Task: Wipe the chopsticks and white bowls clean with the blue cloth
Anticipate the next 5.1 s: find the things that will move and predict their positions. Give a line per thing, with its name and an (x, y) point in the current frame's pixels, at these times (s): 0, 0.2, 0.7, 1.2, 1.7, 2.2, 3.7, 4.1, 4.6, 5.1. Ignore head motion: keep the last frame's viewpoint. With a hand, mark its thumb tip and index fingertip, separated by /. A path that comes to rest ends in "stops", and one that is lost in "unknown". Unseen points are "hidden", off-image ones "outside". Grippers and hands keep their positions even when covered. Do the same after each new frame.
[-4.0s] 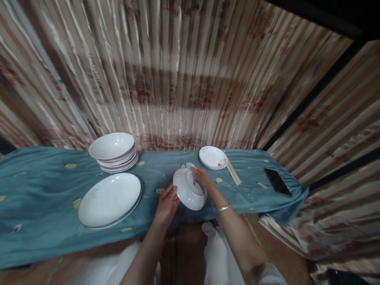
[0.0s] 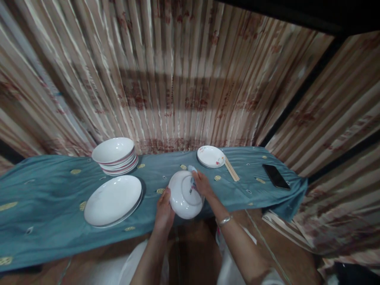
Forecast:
white floral shallow bowl: (185, 194) (185, 194) (180, 190) (177, 189) (187, 183) (187, 193) (189, 188) (183, 192) (181, 193) (183, 188)
blue cloth: (192, 173) (197, 177) (197, 183) (189, 198) (183, 183) (191, 167) hidden (197, 177) (194, 184) (191, 189)
left hand: (171, 187)/(174, 184) (171, 186)/(173, 186) (164, 188)/(167, 185) (162, 187)/(165, 186) (173, 186)/(174, 184) (184, 189)/(186, 187) (180, 189)/(180, 188) (172, 190)/(174, 187) (168, 191)/(173, 186) (172, 188)/(175, 185)
right hand: (194, 171)/(191, 175) (198, 177)/(194, 179) (196, 190)/(198, 181) (183, 213)/(184, 195) (179, 198)/(176, 181) (193, 175)/(190, 164) unknown

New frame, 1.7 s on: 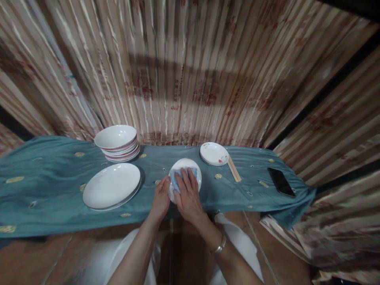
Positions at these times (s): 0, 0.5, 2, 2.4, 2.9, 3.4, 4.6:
white floral shallow bowl: (185, 177) (185, 187) (187, 183) (181, 185) (179, 186) (182, 181) (187, 181)
blue cloth: (181, 177) (191, 161) hidden (197, 172) (193, 179) (190, 183) (204, 173)
left hand: (171, 178)/(173, 176) (182, 182)/(184, 181) (178, 182)/(178, 181) (170, 182)/(173, 180) (166, 183)/(172, 179) (170, 181)/(173, 177) (176, 180)/(179, 179)
right hand: (176, 191)/(175, 174) (193, 170)/(191, 157) unknown

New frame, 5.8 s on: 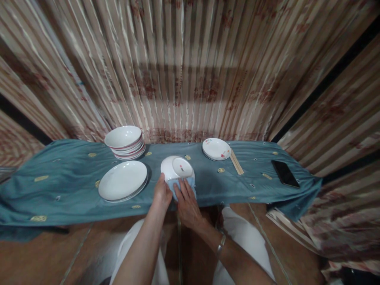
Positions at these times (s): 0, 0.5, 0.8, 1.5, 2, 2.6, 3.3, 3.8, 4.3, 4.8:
white floral shallow bowl: (177, 172) (186, 166) (188, 167) (188, 170) (186, 170) (181, 165) (190, 167) (194, 171) (193, 173) (196, 178)
blue cloth: (181, 185) (176, 173) (176, 163) (197, 153) (203, 168) (186, 185) (190, 189) (200, 184) (204, 196) (220, 177)
left hand: (165, 173)/(170, 168) (162, 169)/(173, 168) (168, 167)/(175, 164) (182, 173)/(182, 170) (179, 170)/(178, 169) (177, 167)/(177, 166) (190, 176)/(187, 180) (196, 182)/(198, 181) (199, 186)/(201, 185) (201, 197)/(204, 195)
right hand: (180, 200)/(174, 184) (176, 187)/(170, 174) (175, 172)/(172, 162) (200, 152)/(195, 150) (204, 162)/(201, 162) (188, 178)/(186, 177) (190, 183)/(189, 183) (207, 169)/(201, 167) (207, 177)/(201, 180) (221, 176)/(218, 173)

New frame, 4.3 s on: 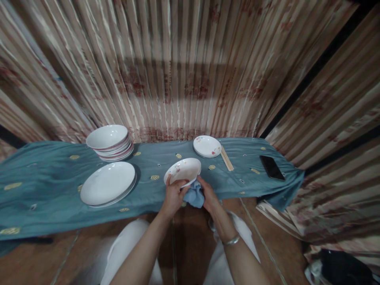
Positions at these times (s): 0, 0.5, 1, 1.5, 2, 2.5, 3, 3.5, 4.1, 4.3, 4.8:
white floral shallow bowl: (183, 172) (186, 178) stops
blue cloth: (194, 195) (210, 175) (193, 174) (183, 164) (173, 186) (194, 177) (182, 164) (172, 183) (197, 176) (190, 165) (169, 171)
left hand: (189, 185)/(191, 184) (191, 196)/(195, 193) (171, 186)/(167, 175) (173, 189)/(171, 175) stops
right hand: (197, 175)/(191, 179) (211, 174)/(208, 171) (195, 181)/(192, 180) (183, 169)/(183, 166) (174, 185)/(170, 190) (198, 180)/(193, 181) (186, 169)/(182, 163) (176, 188)/(169, 185) (201, 175)/(197, 174) (195, 167)/(192, 163) (174, 172)/(168, 168)

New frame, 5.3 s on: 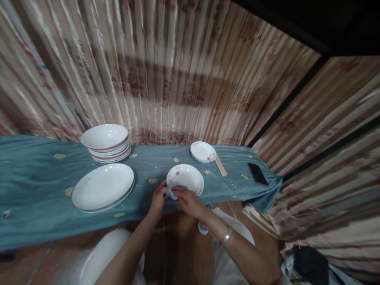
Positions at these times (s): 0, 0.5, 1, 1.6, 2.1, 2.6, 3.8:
blue cloth: (172, 193) (198, 182) (189, 168) (177, 192) (189, 181) (172, 182) (188, 192)
right hand: (180, 198)/(168, 195) (201, 189)/(195, 185) (190, 173)/(187, 171) (180, 194)/(173, 196) (193, 179)/(188, 178) (175, 183)/(170, 180) (189, 193)/(184, 192)

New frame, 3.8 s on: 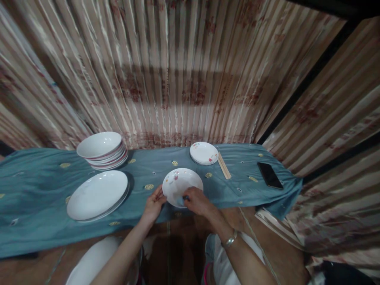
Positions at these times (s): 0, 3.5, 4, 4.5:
white floral shallow bowl: (182, 187) (204, 152) stops
blue cloth: (184, 199) (198, 176) (152, 204) (142, 210)
left hand: (169, 196)/(168, 185) (186, 166)/(180, 160) (120, 190)/(105, 181) (81, 215)/(69, 211)
right hand: (186, 200)/(181, 199) (202, 167)/(201, 164) (149, 190)/(146, 185) unknown

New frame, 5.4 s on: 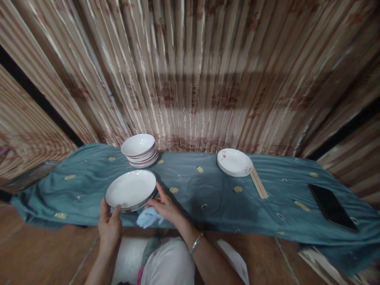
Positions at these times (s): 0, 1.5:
large white dark-rimmed plate: (131, 189) (164, 182)
left hand: (120, 202)/(109, 194) (153, 194)/(141, 182)

